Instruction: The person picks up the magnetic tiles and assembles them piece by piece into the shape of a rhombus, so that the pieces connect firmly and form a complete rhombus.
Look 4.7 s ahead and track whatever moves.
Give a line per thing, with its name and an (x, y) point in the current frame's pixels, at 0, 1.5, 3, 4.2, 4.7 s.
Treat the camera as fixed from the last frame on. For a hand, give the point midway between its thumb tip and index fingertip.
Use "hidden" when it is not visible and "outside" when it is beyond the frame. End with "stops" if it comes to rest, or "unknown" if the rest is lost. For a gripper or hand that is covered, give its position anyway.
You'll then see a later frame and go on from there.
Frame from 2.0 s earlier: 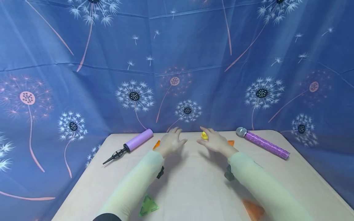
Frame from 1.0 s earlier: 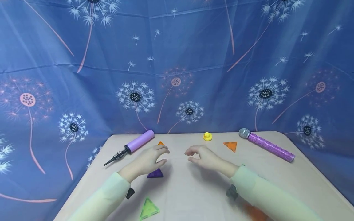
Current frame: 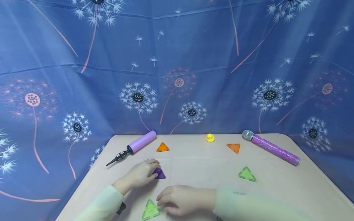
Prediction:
purple triangular magnetic tile: (159, 174) (159, 174) (159, 174) (167, 169) (179, 160)
green triangular magnetic tile: (150, 211) (173, 199) (199, 168) stops
left hand: (160, 173) (164, 177) (164, 175) (170, 169) (180, 160)
right hand: (165, 210) (182, 208) (201, 174) (205, 172) (205, 172)

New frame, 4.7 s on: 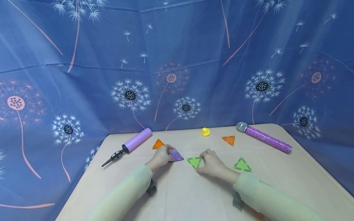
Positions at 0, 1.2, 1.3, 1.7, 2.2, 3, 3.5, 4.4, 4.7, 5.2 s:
purple triangular magnetic tile: (175, 156) (192, 153) stops
orange triangular magnetic tile: (158, 144) (158, 144) (158, 144) (158, 144) (158, 144) (158, 144) (162, 145) (161, 149) (162, 157) (164, 165)
left hand: (176, 156) (193, 153) (193, 153) (194, 154) (194, 155) (185, 148) (169, 145) (164, 156) (165, 165) (168, 175)

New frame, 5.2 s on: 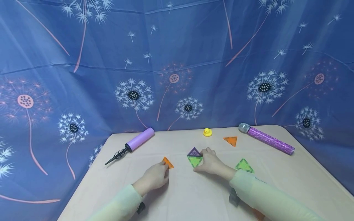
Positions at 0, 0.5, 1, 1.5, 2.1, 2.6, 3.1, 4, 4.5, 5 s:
purple triangular magnetic tile: (195, 153) (195, 153) (195, 153) (195, 153) (195, 153) (195, 153) (195, 153) (196, 154) (196, 154) (183, 155)
green triangular magnetic tile: (195, 161) (195, 161) (195, 161) (195, 161) (195, 161) (195, 161) (195, 161) (197, 162) (197, 161) (184, 163)
orange triangular magnetic tile: (166, 164) (166, 165) (166, 165) (169, 162) (179, 163) (184, 162) (188, 161) (191, 159) (191, 159) (179, 161)
left hand: (170, 174) (170, 163) (168, 164) (169, 160) (178, 162) (186, 162) (190, 161) (195, 157) (198, 158) (186, 161)
right hand: (201, 164) (201, 164) (201, 164) (201, 164) (201, 164) (201, 164) (201, 164) (201, 165) (204, 163) (211, 160)

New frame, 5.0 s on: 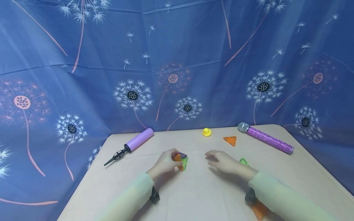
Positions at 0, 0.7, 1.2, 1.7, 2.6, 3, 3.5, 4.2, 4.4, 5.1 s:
purple triangular magnetic tile: (182, 155) (175, 155) stops
green triangular magnetic tile: (184, 163) (177, 163) stops
orange triangular magnetic tile: (178, 161) (171, 161) stops
green triangular magnetic tile: (243, 163) (241, 166) (242, 165) (235, 163) (207, 162) (205, 162) (205, 163) (206, 163) (207, 163) (205, 165)
orange triangular magnetic tile: (259, 210) (259, 210) (259, 210) (259, 210) (259, 210) (259, 210) (259, 210) (259, 210) (259, 210) (254, 204)
left hand: (185, 161) (178, 161) (177, 162) (177, 162) (178, 162) (177, 162) (168, 168) (201, 179) (208, 171) (207, 177)
right hand: (210, 160) (238, 169) (242, 173) (236, 172) (209, 172) (206, 173) (213, 170) (255, 197) (258, 203) (258, 204)

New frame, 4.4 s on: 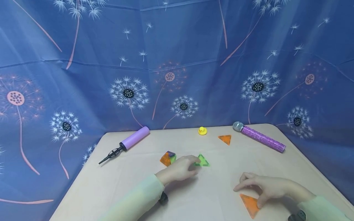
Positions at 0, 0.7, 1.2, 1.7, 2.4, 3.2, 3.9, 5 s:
green triangular magnetic tile: (202, 161) (200, 163) (200, 168) (201, 169) (202, 168) (201, 162) stops
orange triangular magnetic tile: (251, 205) (247, 200) (230, 181) (221, 169) (208, 157) (201, 155) stops
left hand: (203, 169) (202, 175) (202, 183) (202, 184) (205, 186) (213, 180) (206, 177) (208, 175)
right hand: (251, 199) (251, 200) (231, 181) (225, 168) (215, 157) (208, 157) (214, 157) (225, 145)

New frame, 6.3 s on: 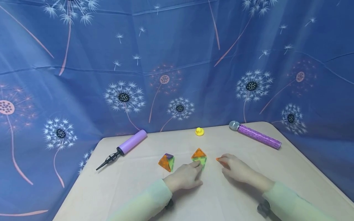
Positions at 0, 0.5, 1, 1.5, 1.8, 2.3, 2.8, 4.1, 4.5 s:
orange triangular magnetic tile: (223, 161) (225, 161) (225, 161) (217, 161) (213, 162) (211, 162) (209, 161) (204, 159) (204, 159)
right hand: (225, 167) (231, 159) (232, 160) (226, 161) (220, 161) (216, 161) (213, 161) (204, 157) (205, 160)

